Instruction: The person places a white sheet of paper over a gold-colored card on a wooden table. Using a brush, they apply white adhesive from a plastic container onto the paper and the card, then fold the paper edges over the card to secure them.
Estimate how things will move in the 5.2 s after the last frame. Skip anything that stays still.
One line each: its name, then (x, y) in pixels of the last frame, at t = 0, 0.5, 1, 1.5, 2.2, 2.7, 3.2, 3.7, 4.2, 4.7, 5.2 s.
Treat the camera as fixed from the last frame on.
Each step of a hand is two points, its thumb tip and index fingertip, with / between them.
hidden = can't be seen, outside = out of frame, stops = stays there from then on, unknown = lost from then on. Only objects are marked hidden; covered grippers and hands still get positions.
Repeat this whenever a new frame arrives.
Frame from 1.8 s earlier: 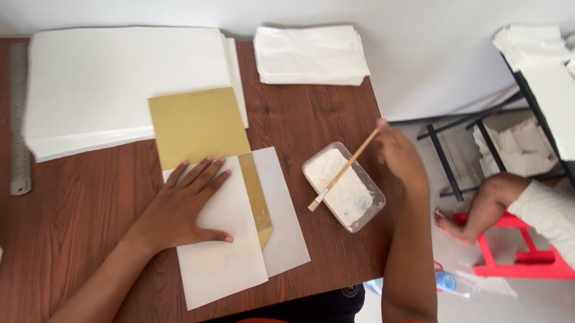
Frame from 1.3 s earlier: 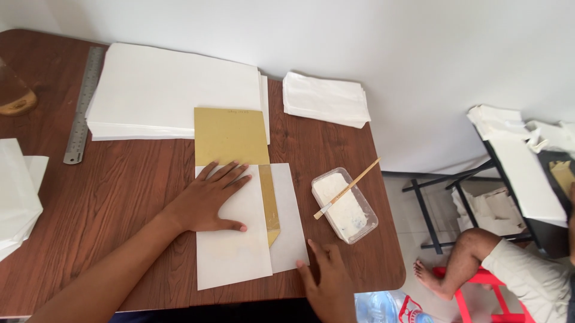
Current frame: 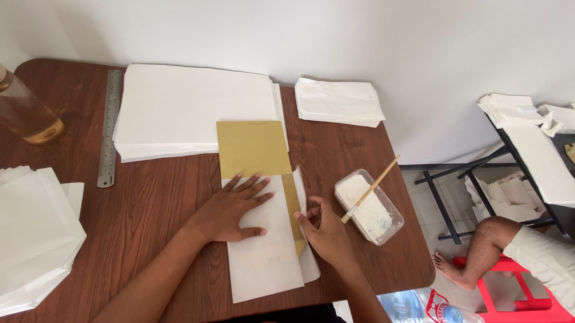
white paper sheet: (268, 236) (267, 230) (265, 226) (268, 226) (267, 227) (265, 223) (266, 225) (267, 224) (270, 224) stops
left hand: (266, 232)/(273, 194) (268, 228)/(274, 192) (269, 229)/(273, 190) (270, 227)/(272, 187) (269, 225)/(271, 185) (269, 226)/(273, 187) (271, 227)/(274, 187) (275, 227)/(276, 185) stops
right hand: (297, 213)/(310, 201) (290, 191)/(296, 197) (284, 191)/(290, 197) (294, 185)/(306, 191) (306, 187)/(317, 199) (290, 185)/(297, 191) (285, 185)/(288, 185) (284, 184)/(286, 184) (293, 178)/(299, 177) (306, 172)/(306, 178) (292, 176)/(294, 179)

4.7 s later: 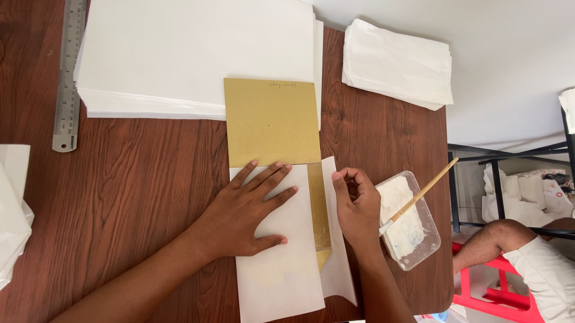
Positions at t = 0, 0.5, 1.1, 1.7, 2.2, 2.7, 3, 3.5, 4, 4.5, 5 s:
white paper sheet: (283, 240) (284, 240) (283, 240) (283, 240) (284, 239) (284, 239) (283, 241) (283, 241) (284, 240) (288, 241) (274, 252)
left hand: (288, 240)/(296, 189) (288, 240)/(297, 188) (290, 240)/(299, 187) (289, 240)/(299, 186) (290, 240)/(296, 187) (289, 242)/(297, 189) (290, 241)/(297, 189) (289, 241)/(297, 188) (293, 239)/(301, 186) (295, 236)/(299, 190) (280, 240)/(291, 203)
right hand: (337, 174)/(335, 181) (319, 180)/(320, 183) (307, 181)/(309, 183) (306, 184)/(313, 177) (340, 182)/(340, 172) (330, 182)/(332, 178) (316, 183)/(317, 183) (312, 180)/(312, 174) (312, 177)/(311, 173) (341, 174)/(338, 179) (326, 189)/(326, 203)

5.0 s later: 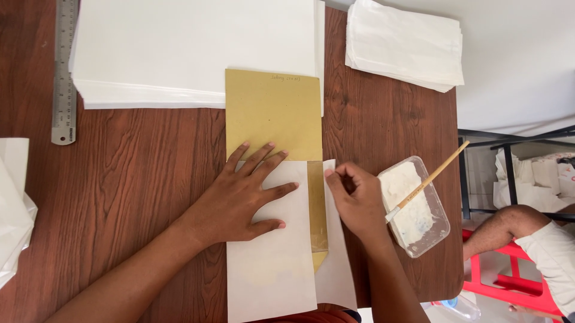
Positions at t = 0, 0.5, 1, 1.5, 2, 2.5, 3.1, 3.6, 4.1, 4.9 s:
left hand: (283, 224)/(294, 187) (285, 229)/(295, 192) (285, 222)/(291, 181) (289, 221)/(293, 176) stops
right hand: (329, 173)/(330, 188) (318, 169)/(315, 181) (318, 172)/(320, 186) (310, 171)/(314, 182) (310, 169)/(312, 181) (306, 169)/(310, 180) (304, 172)/(309, 179) stops

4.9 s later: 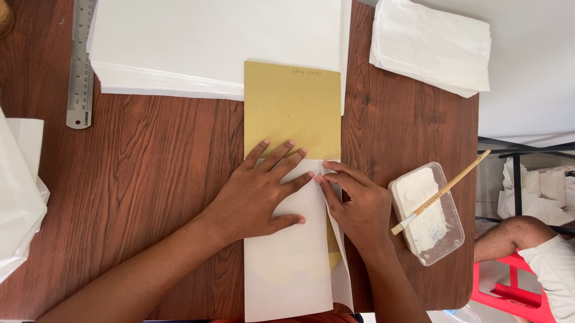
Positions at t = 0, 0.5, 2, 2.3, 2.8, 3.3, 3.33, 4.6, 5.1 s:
white paper sheet: (294, 236) (294, 237) (296, 239) (294, 242) (290, 244) (291, 252) (291, 252) (294, 250) (290, 243)
gold-colored card: (293, 122) (292, 122) (295, 124) (295, 128) (293, 140) (292, 141) (293, 141) (296, 136) (293, 133)
left hand: (303, 222)/(309, 179) (303, 222)/(309, 178) (306, 223)/(311, 178) (305, 224)/(314, 175) (310, 241)/(315, 175) (306, 266)/(316, 173) (306, 267)/(316, 173) (311, 243)/(310, 172) (296, 186)/(310, 169)
right hand: (324, 178)/(327, 183) (326, 177)/(324, 179) (325, 178)/(323, 176) (348, 183)/(341, 162) outside/(358, 294) (334, 316)/(334, 321) (333, 316)/(333, 320) outside/(329, 309) (297, 268)/(313, 207)

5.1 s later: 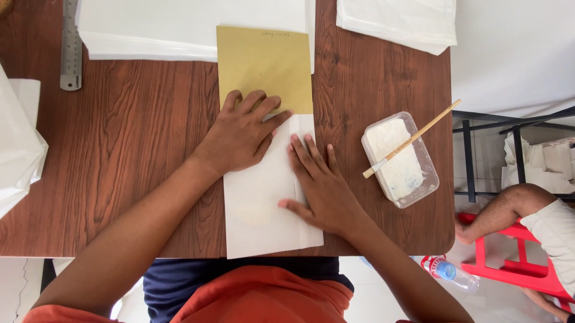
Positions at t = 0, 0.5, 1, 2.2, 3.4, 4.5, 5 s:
gold-colored card: (266, 82) (267, 82) (274, 83) (272, 87) (272, 96) stops
left hand: (272, 132)/(286, 117) (274, 131)/(288, 111) (288, 162)/(278, 144) (259, 257)/(261, 230) (228, 230)/(262, 193) (265, 188)/(262, 194) (264, 179)/(266, 183)
right hand: (276, 202)/(289, 149) (282, 318)/(295, 242) (335, 236)/(331, 212) (342, 226)/(329, 210) (328, 219)/(320, 208) (286, 200)/(287, 202) (278, 192)/(284, 193)

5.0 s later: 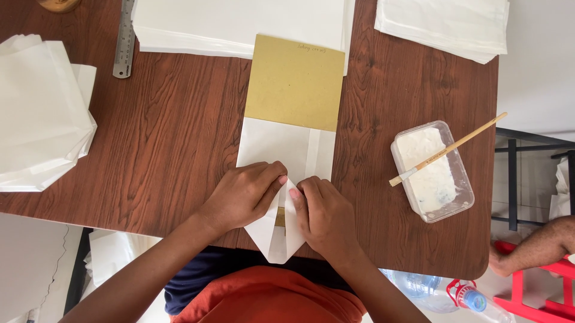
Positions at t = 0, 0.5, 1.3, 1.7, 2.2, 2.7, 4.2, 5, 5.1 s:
left hand: (281, 178)/(283, 182) (280, 178)/(268, 184) (276, 179)/(262, 182) (272, 176)/(266, 176) (270, 175)/(283, 171) (255, 197)/(261, 173) (253, 188)/(267, 174) (257, 190)/(289, 164) (258, 191)/(288, 164)
right hand: (293, 192)/(300, 195) (300, 183)/(303, 193) (300, 182)/(301, 189) (298, 182)/(302, 187) (297, 180)/(304, 181) (298, 183)/(302, 188) (305, 194)/(301, 185) (311, 195)/(291, 177) (302, 200)/(286, 185)

